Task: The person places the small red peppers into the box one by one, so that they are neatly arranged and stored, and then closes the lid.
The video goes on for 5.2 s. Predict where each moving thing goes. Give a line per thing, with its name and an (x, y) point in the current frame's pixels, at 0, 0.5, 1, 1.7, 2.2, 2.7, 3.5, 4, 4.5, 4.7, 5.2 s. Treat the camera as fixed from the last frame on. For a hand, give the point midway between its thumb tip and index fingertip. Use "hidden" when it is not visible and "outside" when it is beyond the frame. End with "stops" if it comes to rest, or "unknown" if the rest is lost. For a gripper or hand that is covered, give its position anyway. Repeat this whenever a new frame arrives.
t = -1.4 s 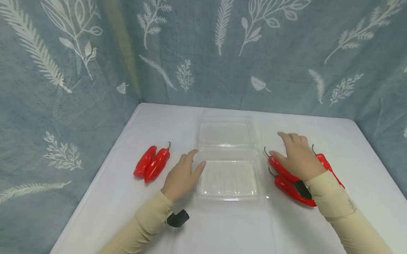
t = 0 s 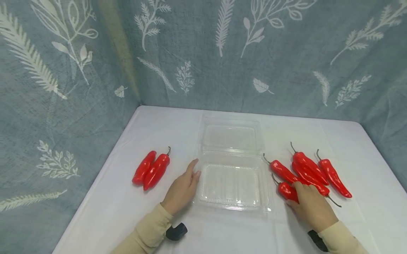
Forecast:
red pepper: (294, 194) (301, 189) (255, 162) (223, 164) (222, 167) (222, 166) (233, 167) stops
right hand: (278, 197) (284, 191) (243, 164) (218, 164) (218, 166) (218, 165) (237, 156) (269, 163) (271, 170) (270, 172) (269, 174)

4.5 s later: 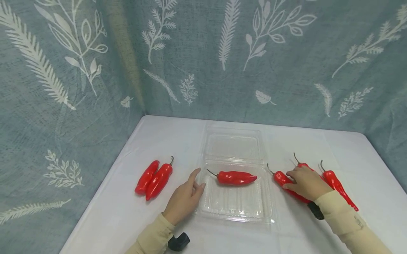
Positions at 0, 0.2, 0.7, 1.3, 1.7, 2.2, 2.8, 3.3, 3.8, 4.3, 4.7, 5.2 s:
red pepper: (289, 186) (289, 186) (287, 185) (292, 179) (288, 175) (266, 170) (236, 186) (233, 187) (232, 191) (232, 192) (232, 192) (237, 194)
right hand: (274, 181) (273, 183) (272, 185) (277, 179) (272, 175) (250, 171) (226, 185) (223, 188) (222, 190) (222, 189) (224, 188) (256, 176)

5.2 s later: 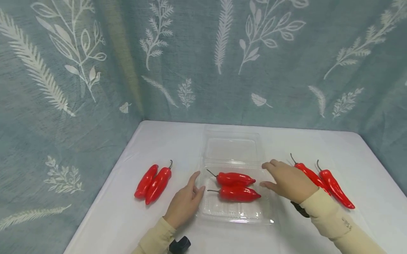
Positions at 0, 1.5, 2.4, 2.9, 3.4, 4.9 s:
red pepper: (335, 188) (336, 185) (290, 179) (241, 197) (232, 205) (238, 212)
right hand: (253, 176) (321, 179) (272, 175) (230, 196) (220, 205) (250, 187)

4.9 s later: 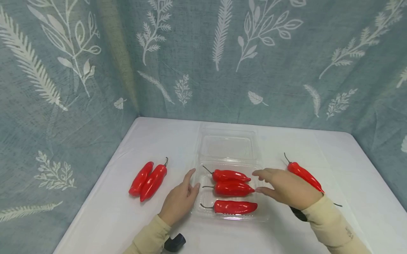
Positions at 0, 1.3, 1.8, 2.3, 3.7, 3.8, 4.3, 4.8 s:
red pepper: (305, 176) (301, 173) (301, 174) (304, 163) (237, 170) (236, 171) stops
right hand: (246, 184) (288, 173) (288, 174) (291, 164) (226, 172) stops

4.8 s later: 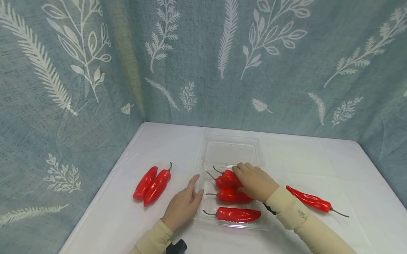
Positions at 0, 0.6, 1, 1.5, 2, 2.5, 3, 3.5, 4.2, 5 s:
red pepper: (310, 200) (308, 198) (307, 197) (309, 198) (308, 194) (292, 187) (249, 188) (238, 202) (233, 202) (234, 203)
right hand: (227, 180) (270, 177) (291, 195) (297, 200) (297, 199) (282, 191) (247, 193) (233, 204) (228, 206) (260, 179)

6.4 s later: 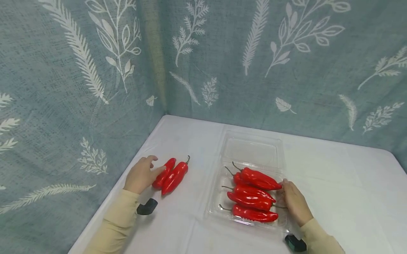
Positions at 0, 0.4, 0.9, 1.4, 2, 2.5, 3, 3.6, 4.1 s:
red pepper: (165, 173) (165, 173) (165, 173) (163, 171) (164, 163) (192, 164) (237, 192) (255, 211) (257, 211)
left hand: (154, 165) (155, 171) (156, 174) (155, 173) (156, 166) (183, 166) (224, 190) (240, 205) (245, 206)

